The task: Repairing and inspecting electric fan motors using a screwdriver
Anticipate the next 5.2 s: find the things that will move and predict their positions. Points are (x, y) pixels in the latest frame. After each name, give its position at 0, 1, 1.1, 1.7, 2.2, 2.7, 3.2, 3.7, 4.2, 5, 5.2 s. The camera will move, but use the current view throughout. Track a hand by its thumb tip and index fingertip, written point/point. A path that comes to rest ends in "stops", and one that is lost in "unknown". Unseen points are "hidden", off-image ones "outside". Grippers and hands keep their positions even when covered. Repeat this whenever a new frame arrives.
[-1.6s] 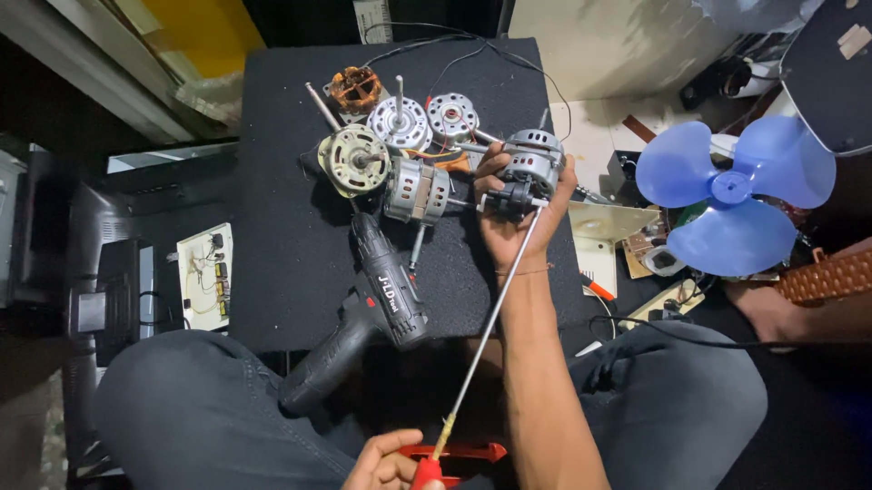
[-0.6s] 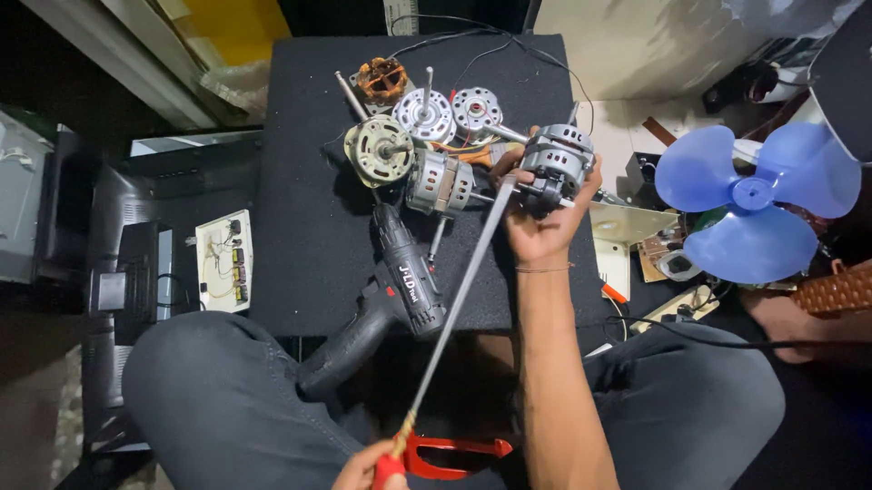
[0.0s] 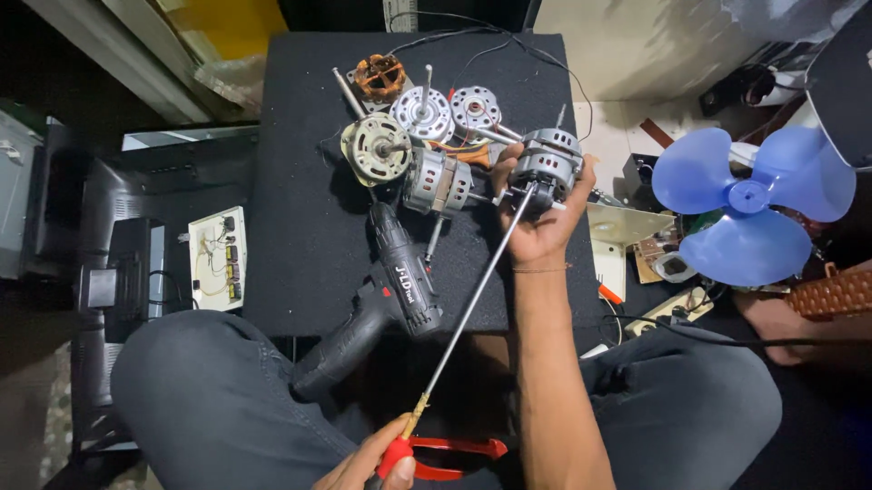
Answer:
left hand: (405, 456)/(406, 413) (415, 456)/(421, 420) (418, 456)/(420, 419) (407, 462)/(424, 438) (417, 475)/(430, 457) (408, 456)/(446, 437) (392, 446)/(419, 409) (421, 455)/(430, 408) (451, 471)/(421, 401) (421, 455)/(427, 403) (441, 462)/(421, 401)
right hand: (589, 158)/(534, 144) (590, 157)/(532, 143) (590, 156)/(534, 143) (577, 154)/(527, 145) (581, 154)/(525, 148) (588, 166)/(516, 140) (585, 160)/(524, 154) (582, 157)/(518, 143) stops

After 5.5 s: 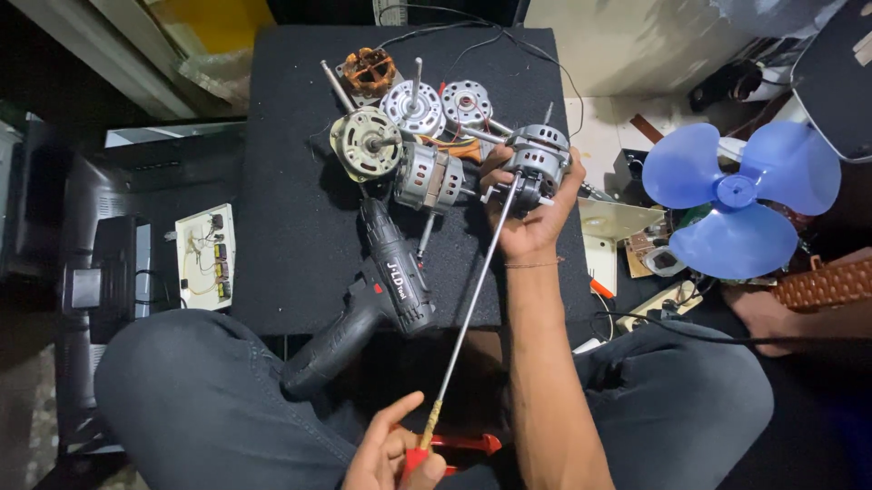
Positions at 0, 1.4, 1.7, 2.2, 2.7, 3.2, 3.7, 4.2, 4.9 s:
long red-handled screwdriver: (463, 332) (466, 332) (463, 330) (465, 333) (485, 335) (463, 334) (458, 339) (471, 336) (470, 334)
left hand: (444, 452)/(419, 394) (424, 448)/(451, 425) (445, 455)/(421, 430) (421, 455)/(429, 396) (417, 455)/(442, 411) (442, 478)/(427, 438) (443, 472)/(433, 447) (455, 453)/(450, 430) (456, 453)/(446, 427)
right hand: (571, 149)/(498, 129) (571, 148)/(511, 145) (570, 150)/(508, 146) (570, 149)/(506, 146) (581, 158)/(509, 145) (598, 154)/(511, 120) (587, 154)/(520, 127) stops

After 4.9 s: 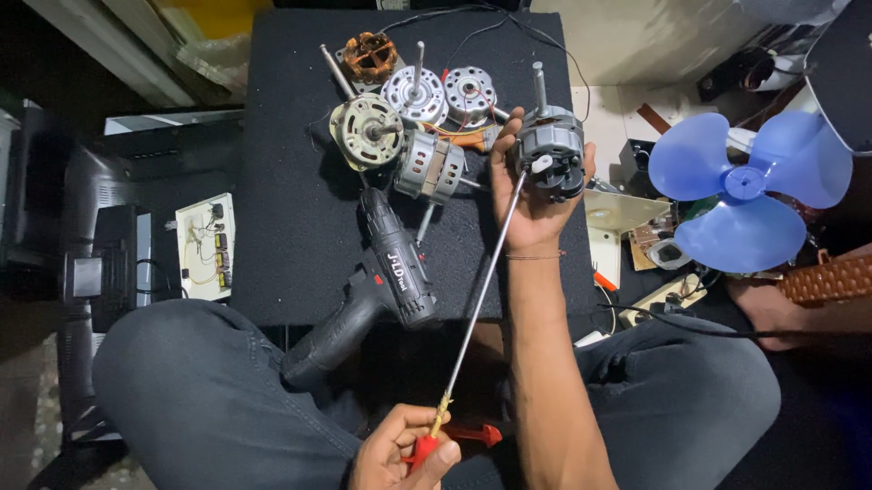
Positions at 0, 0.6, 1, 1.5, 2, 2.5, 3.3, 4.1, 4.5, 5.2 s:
gray fan motor with black gearbox: (552, 151) (550, 150) (549, 151) (553, 150) (553, 149) (554, 149) (550, 152) (560, 156) (555, 158) (548, 171)
left hand: (455, 447)/(446, 421) (454, 441)/(444, 415) (444, 427)/(428, 407) (427, 407)/(421, 396) (426, 409)/(421, 393) (428, 408)/(423, 398) (433, 423)/(424, 394) (447, 442)/(448, 445) (450, 425)/(462, 461) unknown
right hand: (592, 145)/(528, 112) (592, 144)/(531, 111) (591, 146)/(530, 113) (594, 148)/(532, 112) (595, 149)/(542, 114) (596, 148)/(544, 114) (594, 152)/(541, 114) (599, 165)/(548, 117) (595, 157)/(549, 116) (590, 161)/(533, 127)

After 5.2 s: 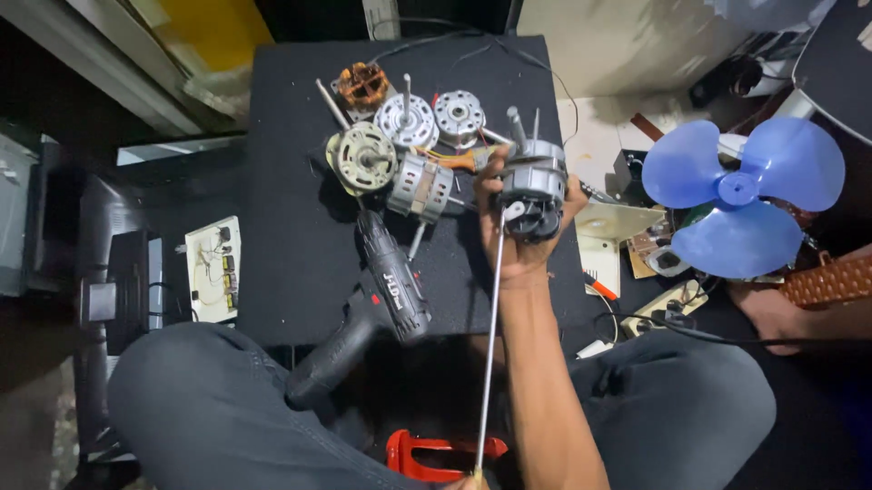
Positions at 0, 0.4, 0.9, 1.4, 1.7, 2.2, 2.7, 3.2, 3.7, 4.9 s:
gray fan motor with black gearbox: (533, 186) (520, 186) (539, 178) (525, 184) (521, 177) (523, 176) (523, 176) (520, 176) (509, 176) (508, 176)
long red-handled screwdriver: hidden hidden hidden (448, 348) (450, 349) (449, 342) (443, 337) (437, 336) (420, 339) (418, 342)
right hand: (572, 176)/(517, 145) (566, 167)/(502, 147) (592, 174)/(536, 145) (573, 168)/(512, 153) (557, 166)/(510, 143) (563, 157)/(515, 146) (561, 155)/(515, 145) (558, 158)/(512, 143) (537, 157)/(506, 144) (534, 158)/(505, 145)

